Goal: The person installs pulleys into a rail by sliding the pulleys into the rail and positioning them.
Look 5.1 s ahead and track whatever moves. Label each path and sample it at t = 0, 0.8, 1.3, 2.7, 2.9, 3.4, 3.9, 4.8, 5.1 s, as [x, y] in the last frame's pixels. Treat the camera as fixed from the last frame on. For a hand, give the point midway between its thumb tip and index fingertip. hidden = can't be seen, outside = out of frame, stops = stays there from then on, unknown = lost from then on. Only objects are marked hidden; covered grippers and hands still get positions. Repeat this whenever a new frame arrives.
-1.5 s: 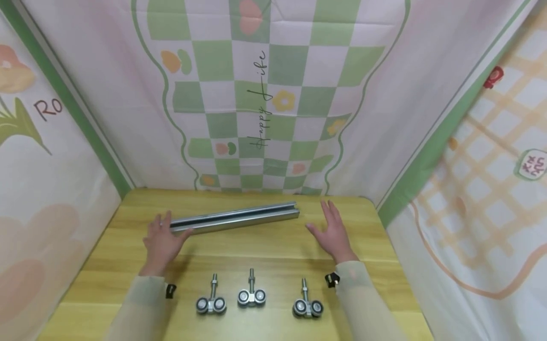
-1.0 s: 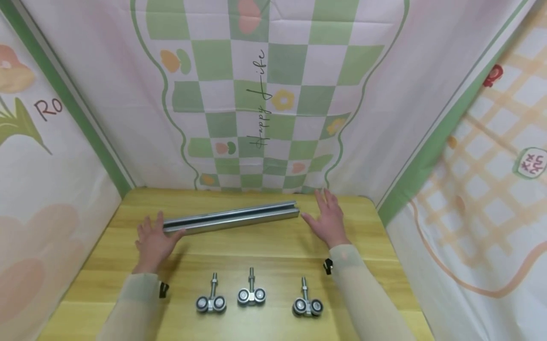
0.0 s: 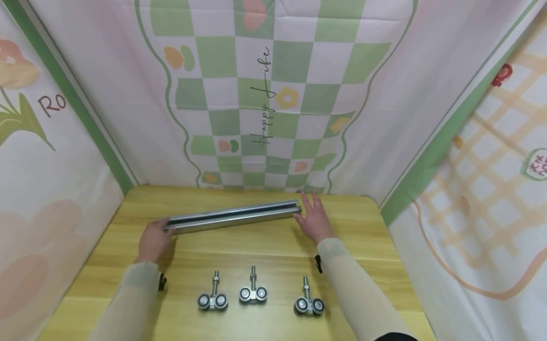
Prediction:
silver metal channel rail: [229, 217] [230, 216] [230, 216] [244, 218] [244, 219] [247, 219] [252, 221] [254, 227] [254, 229]
left hand: [183, 224] [183, 225] [186, 228] [187, 210] [188, 212] [193, 210] [198, 211] [198, 217] [197, 219]
right hand: [309, 203] [302, 214] [304, 217] [321, 210] [321, 210] [324, 216] [329, 219] [332, 226] [333, 228]

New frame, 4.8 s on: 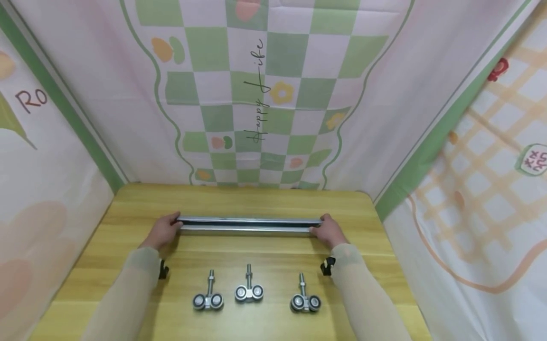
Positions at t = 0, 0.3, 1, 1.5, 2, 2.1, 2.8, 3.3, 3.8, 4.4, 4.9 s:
left hand: [191, 216] [191, 218] [190, 223] [191, 223] [192, 230] stops
right hand: [328, 223] [328, 225] [329, 229] [330, 229] [337, 244] [334, 249] [320, 268] [316, 274] [313, 281] stops

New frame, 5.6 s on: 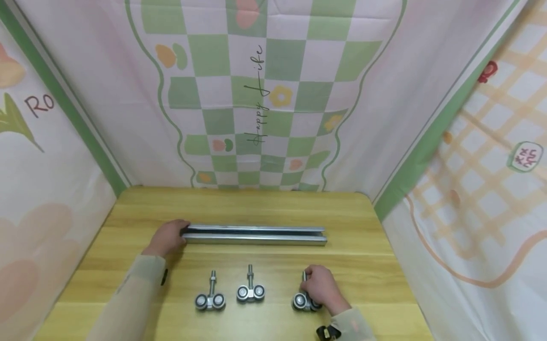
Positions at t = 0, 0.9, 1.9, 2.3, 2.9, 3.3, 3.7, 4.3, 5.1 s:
metal wheeled pulley with bolt: [306, 296] [300, 292] [295, 281] [294, 281] [292, 286] [291, 287] [298, 284] [320, 272] [350, 256]
right hand: [315, 283] [312, 272] [308, 268] [307, 271] [306, 281] [307, 279] [314, 274] [338, 262] [369, 248]

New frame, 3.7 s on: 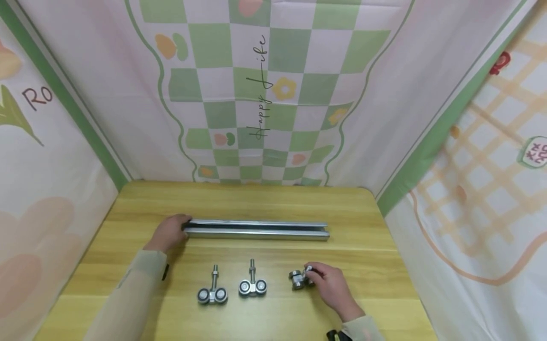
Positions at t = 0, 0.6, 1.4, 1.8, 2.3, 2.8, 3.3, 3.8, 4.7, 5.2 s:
metal wheeled pulley with bolt: [300, 278] [323, 267] [353, 252] [353, 244] [350, 236] [344, 234] [334, 232] [332, 231] [327, 230] [322, 229]
right hand: [316, 269] [341, 257] [372, 244] [372, 237] [370, 229] [364, 227] [353, 225] [350, 223] [343, 223] [337, 223]

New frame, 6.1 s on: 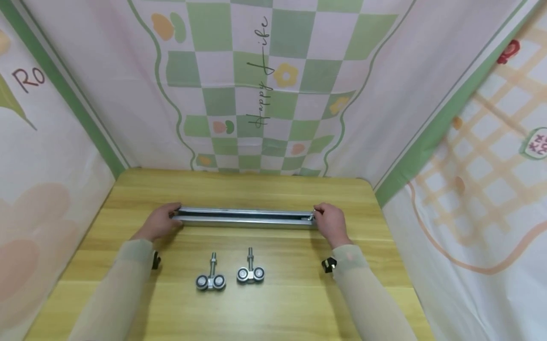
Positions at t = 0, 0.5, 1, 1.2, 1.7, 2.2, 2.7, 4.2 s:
metal wheeled pulley with bolt: [309, 217] [300, 216] [290, 216] [286, 216] [281, 215] [265, 216] [253, 216] [224, 215]
right hand: [326, 209] [314, 209] [304, 208] [299, 208] [295, 210] [282, 215] [269, 215] [240, 217]

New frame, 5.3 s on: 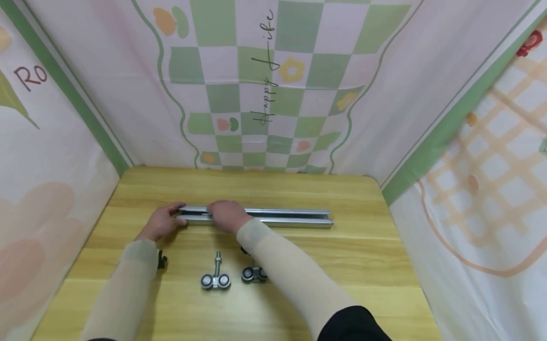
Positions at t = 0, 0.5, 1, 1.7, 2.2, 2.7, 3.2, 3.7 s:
metal wheeled pulley with bolt: [209, 214] [201, 214] [195, 213] [190, 211] stops
right hand: [224, 214] [217, 215] [206, 209] [206, 212] [221, 212] [246, 223] [268, 236] [275, 243]

